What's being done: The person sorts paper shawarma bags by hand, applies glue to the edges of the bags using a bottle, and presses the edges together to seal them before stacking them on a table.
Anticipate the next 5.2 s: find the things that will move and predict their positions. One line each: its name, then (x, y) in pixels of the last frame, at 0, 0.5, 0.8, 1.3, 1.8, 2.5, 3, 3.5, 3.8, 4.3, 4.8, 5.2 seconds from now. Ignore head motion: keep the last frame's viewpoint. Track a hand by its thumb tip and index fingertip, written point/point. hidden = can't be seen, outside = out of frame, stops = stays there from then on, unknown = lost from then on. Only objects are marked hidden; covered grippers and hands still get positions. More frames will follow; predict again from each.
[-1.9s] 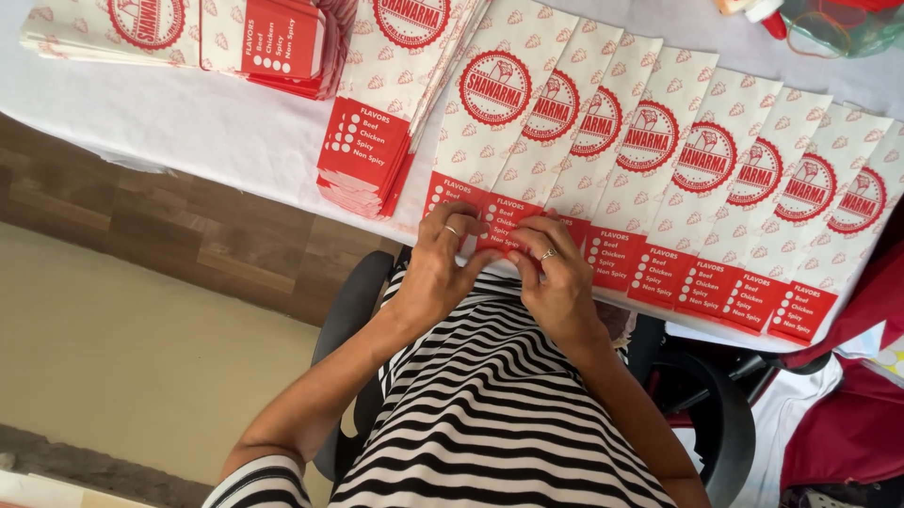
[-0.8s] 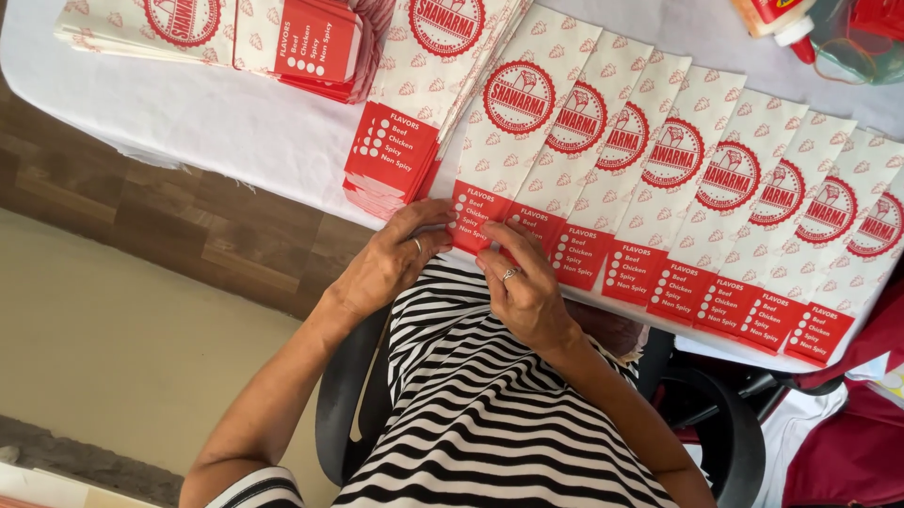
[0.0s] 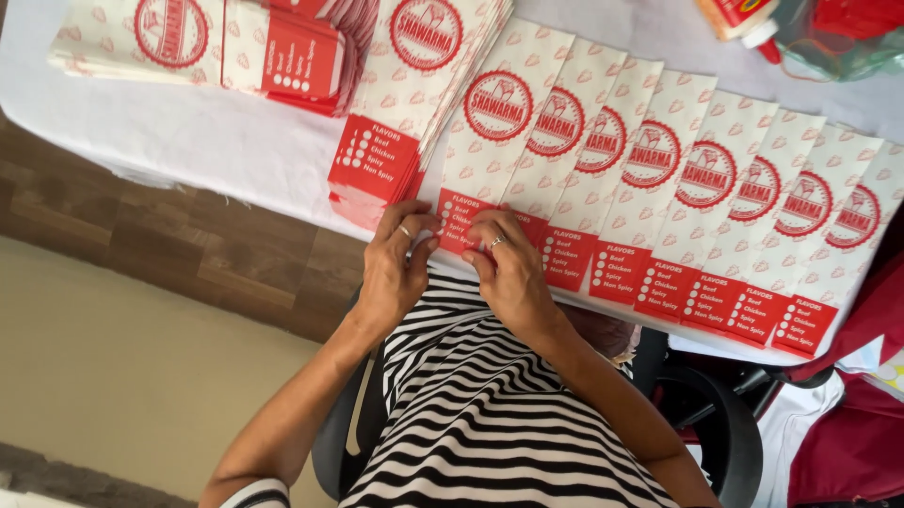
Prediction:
bunch of red and white paper shawarma bags: (655, 189) (655, 189) (655, 189) (655, 189) (655, 189) (655, 189) (655, 189) (655, 189) (630, 178) (637, 184) (595, 139) (617, 148)
left hand: (435, 234)/(436, 228) (438, 234)/(441, 230) (452, 259)/(473, 249) (586, 308)/(583, 310) (580, 325)/(581, 318) (590, 316)/(594, 305) (609, 363)/(579, 340) (543, 204)/(528, 131) (628, 224)/(598, 134) (685, 196)/(614, 142) (641, 179)/(627, 113) (634, 164)/(611, 92)
right hand: (462, 247)/(470, 238) (471, 251)/(472, 240) (503, 284)/(501, 262) (598, 330)/(603, 321) (609, 333)/(608, 324) (616, 330)/(617, 334) (641, 348)/(643, 342) (785, 277)/(862, 250) (671, 264)/(744, 218) (638, 212)/(695, 194) (698, 214)/(707, 199) (711, 228)/(779, 152)

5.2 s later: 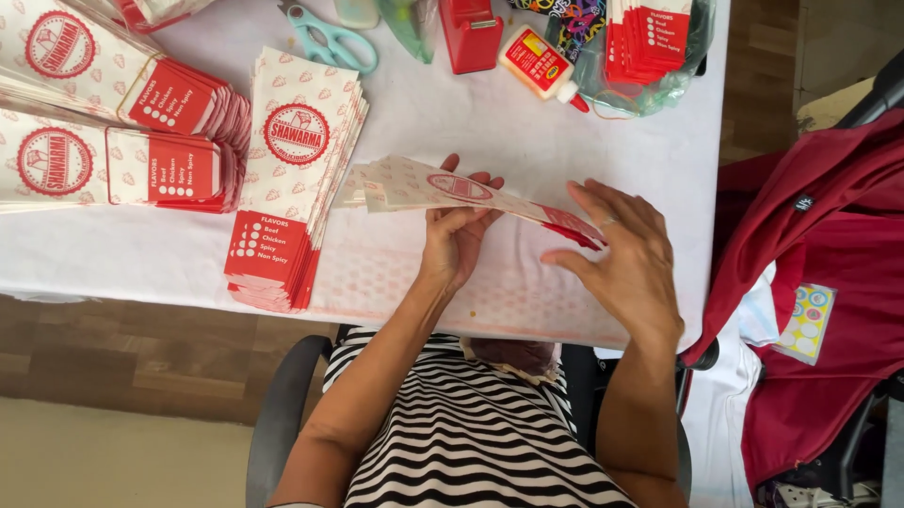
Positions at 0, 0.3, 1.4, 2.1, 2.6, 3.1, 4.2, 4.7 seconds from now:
bunch of red and white paper shawarma bags: (477, 196) (487, 192) (503, 221) (492, 226) (498, 224) (499, 223) (496, 222) (498, 209)
left hand: (482, 209)/(455, 155) (510, 217)/(474, 160) (472, 209)/(443, 140) (473, 210)/(448, 148) (476, 207)/(448, 146) (478, 207)/(448, 147) (478, 204)/(450, 147) (473, 198)/(444, 143)
right hand: (545, 252)/(571, 184) (565, 226)/(599, 198) (685, 231)/(636, 191) (621, 238)/(622, 227) (624, 251)/(630, 245) (606, 251)/(626, 231) (624, 249)/(631, 246) (614, 246)/(630, 235)

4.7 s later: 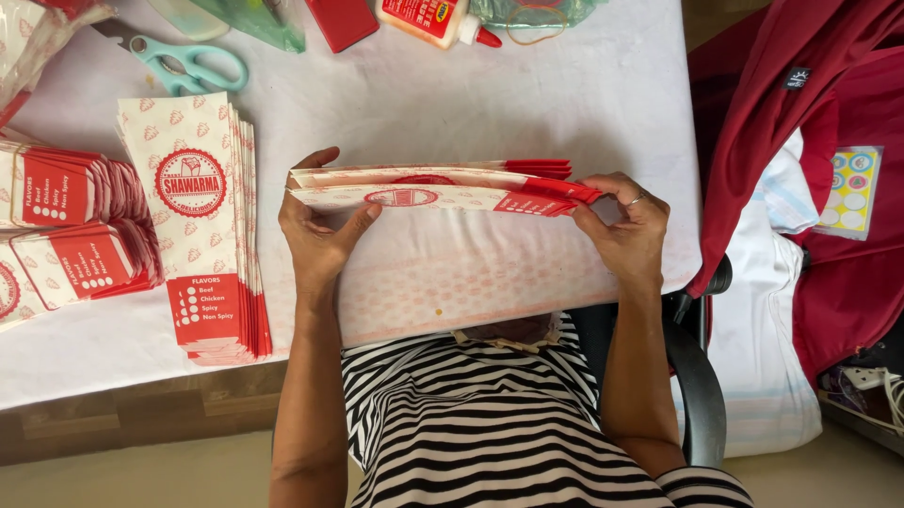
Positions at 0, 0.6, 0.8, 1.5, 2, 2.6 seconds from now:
right hand: (568, 200)/(582, 183) (577, 205)/(583, 199) (569, 211)/(572, 203) (574, 218)/(583, 214) (551, 227)/(561, 222) (574, 211)/(577, 205)

